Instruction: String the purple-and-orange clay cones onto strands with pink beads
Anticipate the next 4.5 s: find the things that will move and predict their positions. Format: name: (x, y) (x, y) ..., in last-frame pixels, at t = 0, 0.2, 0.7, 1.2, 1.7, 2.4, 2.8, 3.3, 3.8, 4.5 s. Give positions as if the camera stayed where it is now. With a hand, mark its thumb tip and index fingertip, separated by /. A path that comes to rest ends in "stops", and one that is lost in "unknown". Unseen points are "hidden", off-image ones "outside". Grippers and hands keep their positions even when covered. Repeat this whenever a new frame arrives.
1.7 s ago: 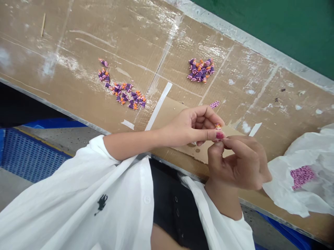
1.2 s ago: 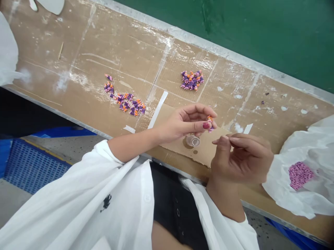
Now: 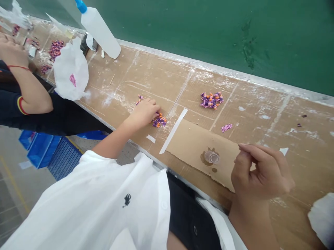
tiny pink bead: hidden hidden hidden hidden hidden (233, 145) (235, 147) (234, 147) (235, 149) (238, 153)
left hand: (156, 114)/(157, 113) (158, 111)/(157, 112) (248, 140)/(223, 139) (229, 128)/(224, 124) (232, 148)/(231, 147) (232, 149)/(226, 147) (236, 152)/(231, 151) (236, 148)/(226, 149) (234, 152)/(230, 152) (228, 130)/(232, 134)
right hand: (245, 150)/(236, 147) (247, 149)/(237, 143) (226, 132)/(222, 131) (244, 129)/(243, 134) (237, 144)/(233, 149) (228, 149)/(232, 146) (232, 150)/(235, 147) (229, 149)/(232, 146) (231, 149)/(234, 153) (234, 154)/(237, 159)

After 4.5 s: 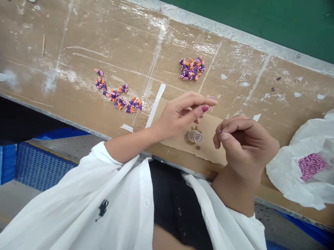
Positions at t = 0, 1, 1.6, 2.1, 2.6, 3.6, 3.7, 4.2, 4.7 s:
purple-and-orange clay cone: hidden (206, 108) (210, 122) (209, 123) (208, 125) (214, 127) (216, 127) hidden hidden
tiny pink bead: (220, 131) (212, 138) (215, 133) (214, 131) (213, 133) hidden hidden hidden hidden
left hand: (212, 107)/(215, 110) (217, 111)/(206, 105) (223, 125)/(207, 120) (224, 129)/(206, 120) (225, 129)/(207, 122) (222, 133)/(212, 122) (227, 133)/(215, 121) (192, 55)/(194, 45) (121, 89)/(122, 89)
right hand: (217, 132)/(220, 138) (212, 139)/(213, 147) (216, 132)/(216, 142) (215, 130)/(217, 140) (213, 131)/(212, 143) (224, 136)/(235, 141) (224, 135)/(233, 139) (228, 132)/(235, 139) (220, 133)/(226, 141)

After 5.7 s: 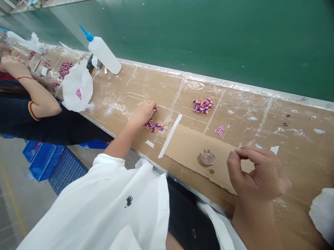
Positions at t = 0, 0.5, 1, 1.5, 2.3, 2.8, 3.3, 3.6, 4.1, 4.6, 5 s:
purple-and-orange clay cone: (156, 109) (179, 123) (227, 151) (215, 136) (207, 131) (218, 149) (215, 147) (218, 150) hidden hidden hidden
tiny pink bead: hidden hidden hidden hidden hidden (226, 146) (224, 146) (226, 149) (220, 150) (221, 156) (212, 159)

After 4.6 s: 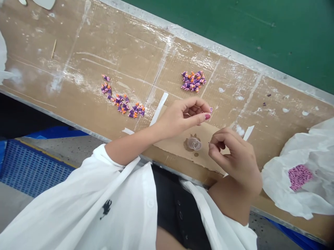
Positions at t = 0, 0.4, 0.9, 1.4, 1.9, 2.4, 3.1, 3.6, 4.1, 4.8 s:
purple-and-orange clay cone: hidden hidden (206, 112) (211, 128) (209, 127) (208, 128) (207, 128) (209, 123) hidden hidden
pile of purple-and-orange clay cones: (193, 81) (193, 81) (193, 81) (193, 81) (193, 81) (193, 81) (193, 81) (193, 81) (194, 81) (237, 8)
tiny pink bead: (209, 143) (198, 146) (202, 146) (217, 133) (214, 134) (214, 135) (212, 134) hidden hidden hidden
left hand: (222, 119)/(205, 116) (209, 116)/(205, 117) (209, 112)/(211, 109) (222, 126)/(215, 123) (228, 132)/(215, 123) (229, 138)/(211, 127) (227, 138)/(209, 127) (221, 124)/(211, 120) (193, 99)/(200, 67) outside
right hand: (210, 144)/(214, 150) (201, 148)/(206, 155) (205, 147)/(207, 155) (218, 133)/(217, 140) (217, 134)/(215, 142) (217, 135)/(214, 142) (215, 133)/(211, 141) (216, 131)/(219, 132) (240, 124)/(236, 127) (262, 130)/(254, 134)

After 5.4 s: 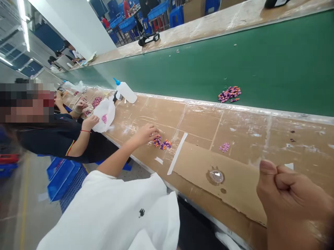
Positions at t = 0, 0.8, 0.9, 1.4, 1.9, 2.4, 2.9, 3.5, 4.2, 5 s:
purple-and-orange clay cone: hidden hidden hidden (196, 146) (222, 157) (217, 157) (206, 142) hidden hidden hidden
tiny pink bead: hidden hidden hidden hidden hidden hidden hidden (236, 151) (221, 157) (223, 161)
left hand: (157, 135)/(158, 135) (165, 141)/(168, 141) (165, 142)/(168, 142) (199, 146)/(195, 147) (226, 154)/(224, 158) (219, 150)/(218, 159) (208, 138)/(207, 139) (223, 152)/(221, 156) (223, 155)/(216, 162) (221, 156)/(216, 165)
right hand: (261, 159)/(285, 196) (256, 155)/(269, 181) (255, 155)/(269, 181) (231, 160)/(236, 153) (226, 160)/(219, 147) (220, 160)/(219, 144) (228, 152)/(225, 156) (233, 149)/(237, 155) (220, 160)/(220, 159) (223, 163)/(222, 163)

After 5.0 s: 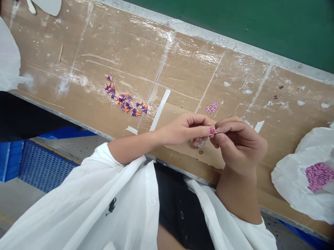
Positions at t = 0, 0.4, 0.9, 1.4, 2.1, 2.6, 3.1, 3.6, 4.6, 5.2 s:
purple-and-orange clay cone: hidden hidden hidden (204, 110) (212, 129) (211, 132) (209, 131) (212, 127) (197, 88) (197, 88)
purple-and-orange clay cone: hidden hidden hidden hidden hidden hidden hidden hidden (143, 104) (207, 106)
tiny pink bead: (216, 132) (218, 134) (218, 143) (204, 141) (219, 133) (218, 133) (216, 133) hidden hidden hidden
left hand: (231, 134)/(208, 138) (229, 139)/(209, 141) (223, 148)/(210, 149) (208, 110)/(211, 98) (217, 126)/(216, 123) (221, 129)/(217, 126) (222, 130)/(217, 128) (221, 130)/(222, 124) (143, 107)/(143, 112) (204, 105)/(209, 107)
right hand: (214, 134)/(215, 135) (214, 133)/(217, 139) (215, 139)/(220, 146) (207, 140)/(209, 145) (216, 135)/(220, 140) (216, 133)/(217, 140) (214, 133)/(211, 138) (225, 136)/(232, 133) (222, 117)/(217, 115) (211, 113)/(208, 118)

